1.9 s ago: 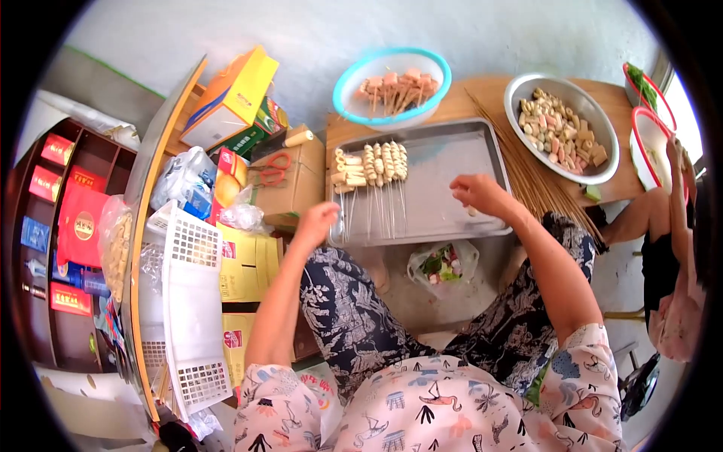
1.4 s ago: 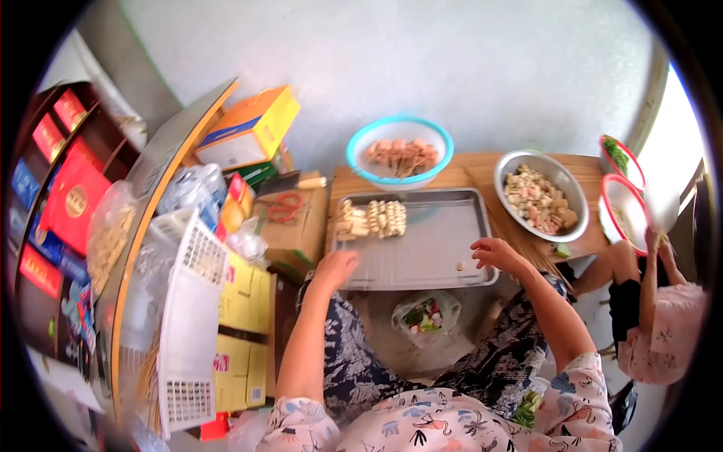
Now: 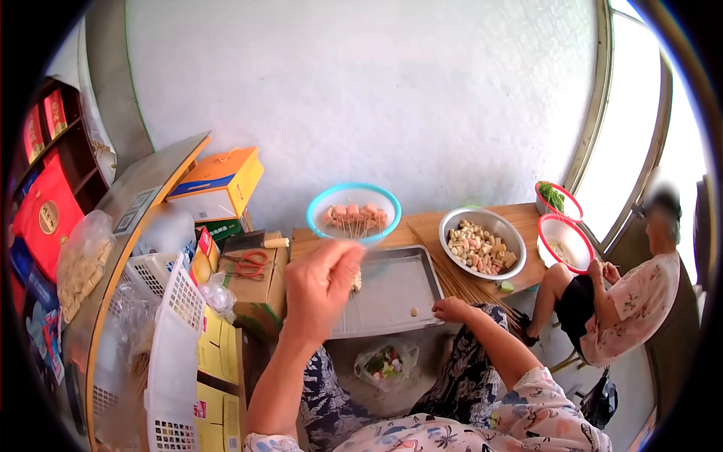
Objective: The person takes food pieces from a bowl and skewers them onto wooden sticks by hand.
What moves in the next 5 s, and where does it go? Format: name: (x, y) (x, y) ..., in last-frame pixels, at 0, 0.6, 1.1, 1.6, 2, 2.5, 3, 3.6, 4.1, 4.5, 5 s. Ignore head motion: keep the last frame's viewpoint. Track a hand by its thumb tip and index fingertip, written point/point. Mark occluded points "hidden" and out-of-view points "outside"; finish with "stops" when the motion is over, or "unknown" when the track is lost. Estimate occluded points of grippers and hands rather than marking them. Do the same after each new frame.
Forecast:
left hand: (359, 252)/(354, 249) (506, 306)/(521, 294) (478, 343)/(489, 328) (535, 372)/(531, 357) (569, 378)/(559, 359) (527, 386)/(530, 369) (345, 290)/(341, 286) (348, 316)/(345, 311) stops
right hand: (435, 314)/(434, 310) (435, 317)/(433, 313) (427, 318)/(425, 314) (427, 318)/(425, 314) (429, 317)/(427, 313) (429, 319)/(428, 315) (429, 316)/(427, 315) (413, 306)/(411, 302) (500, 308)/(499, 306) (494, 314)/(493, 313) (484, 306)/(488, 307)

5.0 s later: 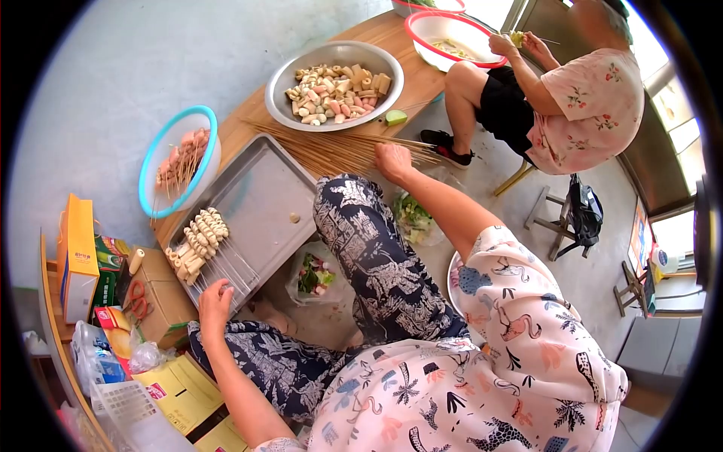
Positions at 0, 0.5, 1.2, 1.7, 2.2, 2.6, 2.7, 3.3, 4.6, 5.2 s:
thin skewer stick: hidden hidden (393, 171) (411, 195) (352, 262) (176, 309) (165, 320) (163, 315) (166, 308) (168, 308)
left hand: (230, 290)/(226, 284) (230, 291)/(227, 285) (229, 290)/(226, 284) (228, 289)/(226, 280) (285, 243)/(295, 220) (160, 301)/(163, 282) (153, 317)/(154, 299) (158, 322)/(159, 307) (161, 315)/(163, 301) (163, 311)/(166, 299)
right hand: (376, 158)/(382, 156) (381, 156)/(386, 156) (390, 172)/(393, 176) (434, 207)/(434, 210) (399, 272)/(408, 276) (322, 181)/(321, 191) (333, 122)/(327, 129) (332, 94)/(329, 94) (322, 83)/(322, 81) (331, 98)/(326, 98)

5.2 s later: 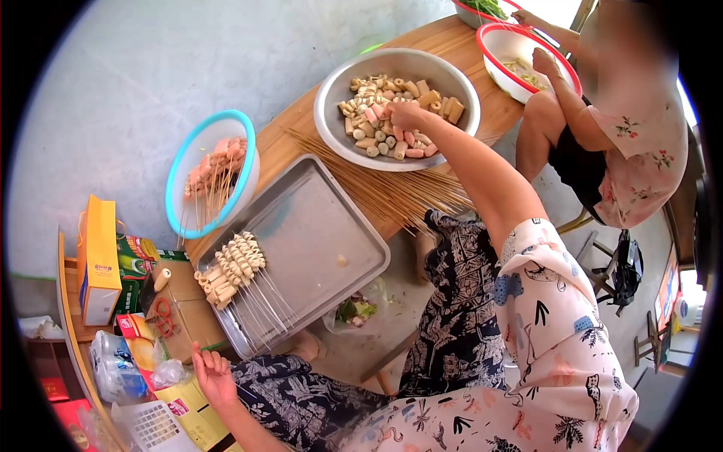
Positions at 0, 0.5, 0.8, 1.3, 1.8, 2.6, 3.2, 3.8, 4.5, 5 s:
thin skewer stick: (198, 350) (199, 349) (199, 347) (205, 349) (215, 349) (276, 321) stops
pale tube-shaped food piece: hidden hidden hidden (389, 117) (380, 97) (270, 231) (263, 226) (261, 229) (257, 237) (255, 252)
tan tube-shaped food piece: hidden hidden hidden hidden (398, 114) (291, 239) (285, 235) (284, 238) (283, 247) (281, 262)
left hand: (193, 354)/(196, 341) (195, 354)/(198, 339) (194, 351)/(198, 336) (198, 349)/(202, 336) (202, 347)/(204, 332) (274, 332)/(287, 325) (279, 331)/(292, 322) stops
right hand: (393, 120)/(386, 118) (400, 96)/(398, 97) (408, 108)/(412, 104) (382, 126)/(385, 127) (395, 83)/(372, 101) (275, 214)/(264, 226) (270, 213)/(255, 220) (267, 215)/(252, 222) (264, 228)/(249, 227) (261, 244)/(244, 241)

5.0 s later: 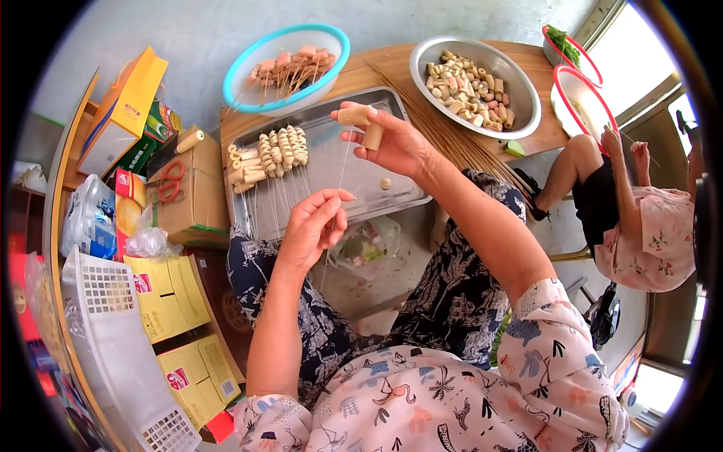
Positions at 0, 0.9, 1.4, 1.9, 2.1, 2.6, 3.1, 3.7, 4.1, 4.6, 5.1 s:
pale tube-shaped food piece: (354, 116) (331, 163) (347, 170) (352, 172) (351, 172) (350, 173) stops
tan tube-shaped food piece: (373, 136) (382, 135) (380, 115) (373, 114) (369, 111) (365, 111) (364, 111) (357, 118) (355, 122) (344, 148) (347, 154)
left hand: (337, 198)/(349, 199) (327, 192)/(340, 186) (340, 200)/(352, 196) stops
right hand: (372, 108)/(343, 106) (384, 111)/(371, 123) (393, 107)/(380, 105) (381, 111)/(377, 108) (379, 110)/(372, 106) (378, 110)/(371, 104) (377, 110)/(367, 103) (373, 113)/(363, 108) (369, 119)/(360, 112) (358, 131)/(346, 133) (352, 147)/(343, 155)

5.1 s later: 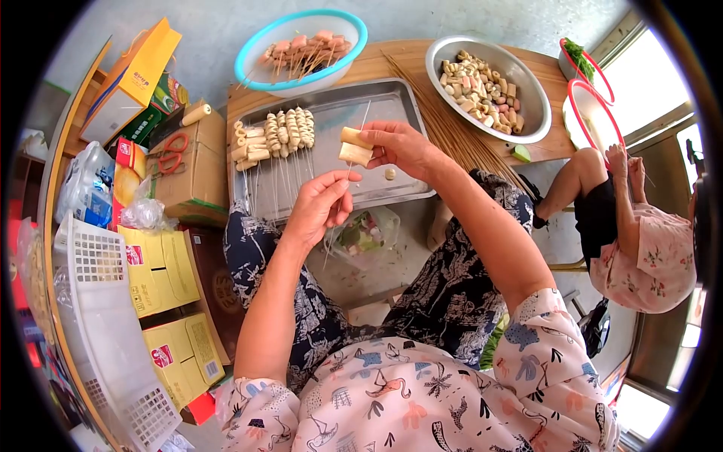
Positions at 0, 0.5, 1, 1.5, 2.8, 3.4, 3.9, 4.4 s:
pale tube-shaped food piece: (355, 154) (352, 161) (351, 161) (353, 162) (355, 168) stops
tan tube-shaped food piece: (357, 138) (353, 144) (355, 144) (357, 145) (359, 153) stops
pale tube-shaped food piece: hidden hidden hidden (476, 85) (386, 109) (382, 104) stops
right hand: (363, 131)/(353, 139) (361, 135)/(350, 143) (466, 92)/(457, 94) (469, 106)/(466, 98) (396, 103)/(382, 105) (394, 102)/(379, 98) stops

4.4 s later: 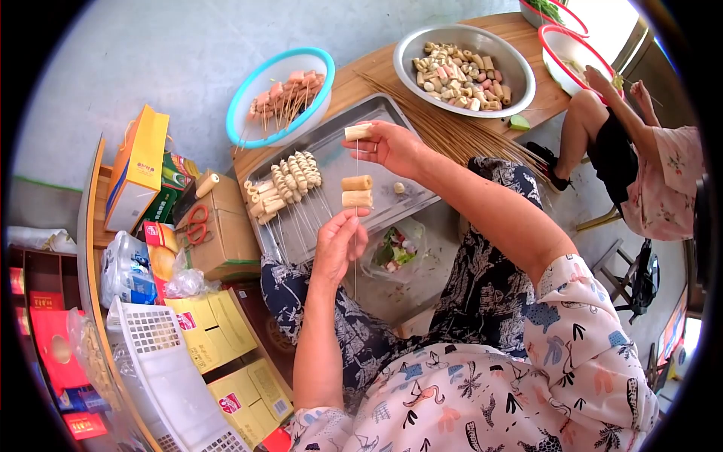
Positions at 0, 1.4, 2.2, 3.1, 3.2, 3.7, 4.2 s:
pale tube-shaped food piece: (358, 132) (352, 153) (349, 166) (356, 166) (354, 166) (348, 167) (358, 168)
pale tube-shaped food piece: hidden hidden hidden (455, 102) (455, 102) (445, 69) (377, 129)
right hand: (369, 126)/(356, 126) (359, 149)/(349, 148) (357, 163)/(347, 164) (461, 101)/(459, 96) (459, 102)/(460, 99) (453, 66)/(443, 68) (382, 123)/(373, 127)

